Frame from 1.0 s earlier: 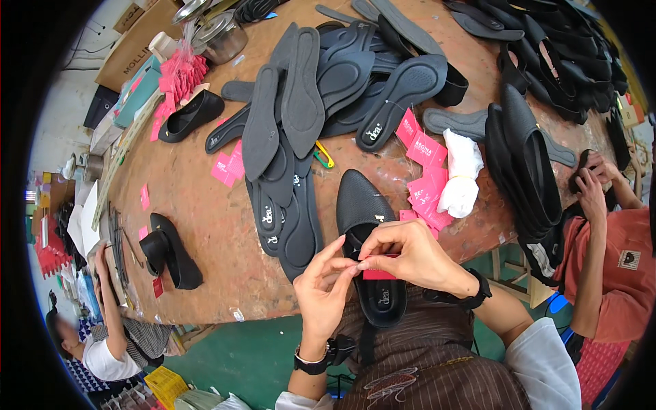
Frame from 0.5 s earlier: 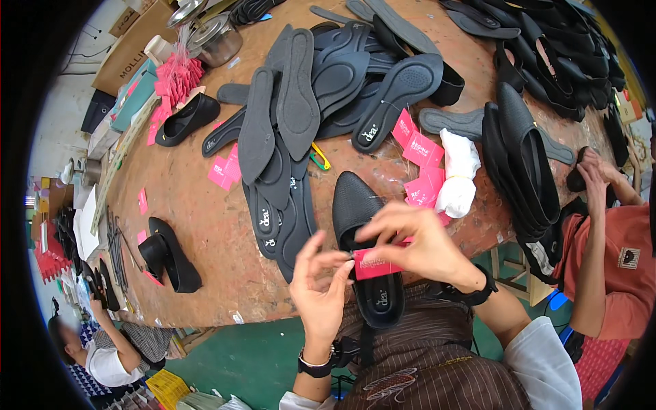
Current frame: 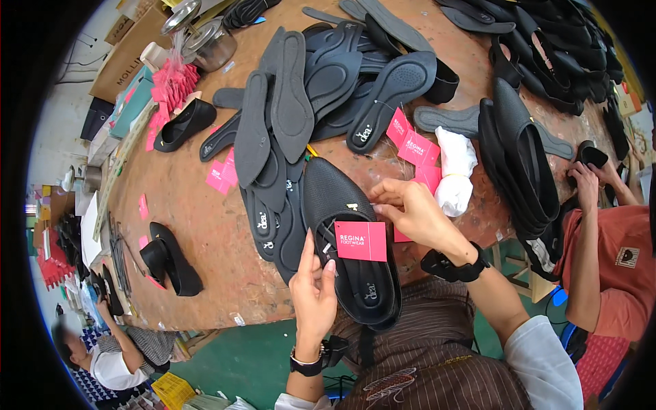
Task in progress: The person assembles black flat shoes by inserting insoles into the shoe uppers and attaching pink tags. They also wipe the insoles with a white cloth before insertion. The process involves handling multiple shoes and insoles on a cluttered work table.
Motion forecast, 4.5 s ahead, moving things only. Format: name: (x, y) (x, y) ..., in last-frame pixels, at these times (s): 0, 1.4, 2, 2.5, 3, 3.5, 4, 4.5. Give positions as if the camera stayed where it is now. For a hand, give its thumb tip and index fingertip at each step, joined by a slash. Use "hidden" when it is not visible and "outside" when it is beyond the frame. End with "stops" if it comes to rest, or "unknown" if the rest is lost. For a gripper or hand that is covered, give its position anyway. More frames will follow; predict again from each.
black pointed flat shoe: (346, 238) (152, 222) stops
pink Regina tag: (361, 241) (141, 206) stops
pink Regina tag: hidden (411, 227) (411, 227) (411, 227) (411, 227) (374, 285) (377, 280) (380, 277)
left hand: (333, 263)/(308, 228) (343, 280)/(341, 252) (348, 278)/(345, 252) (348, 267)/(345, 261) (336, 263)/(338, 266) (347, 270)/(347, 257) (358, 270)/(348, 250) (361, 268)/(352, 249)
right hand: (378, 207)/(373, 204) (363, 274)/(368, 272) (360, 268)/(364, 268) (361, 265)/(363, 265) (396, 283)/(379, 279) (364, 266)/(362, 262) (367, 263)/(365, 259) (367, 260)/(366, 257)

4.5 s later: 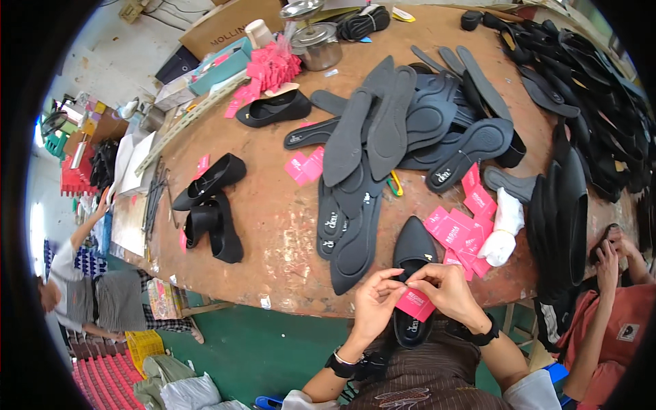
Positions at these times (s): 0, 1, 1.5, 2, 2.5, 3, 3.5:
pink Regina tag: (415, 302) (419, 305) (420, 303) (421, 302) stops
right hand: (412, 282)/(412, 281) (415, 276)/(408, 282) (415, 275)/(409, 281) (416, 275)/(410, 278) (418, 273)/(411, 277) stops

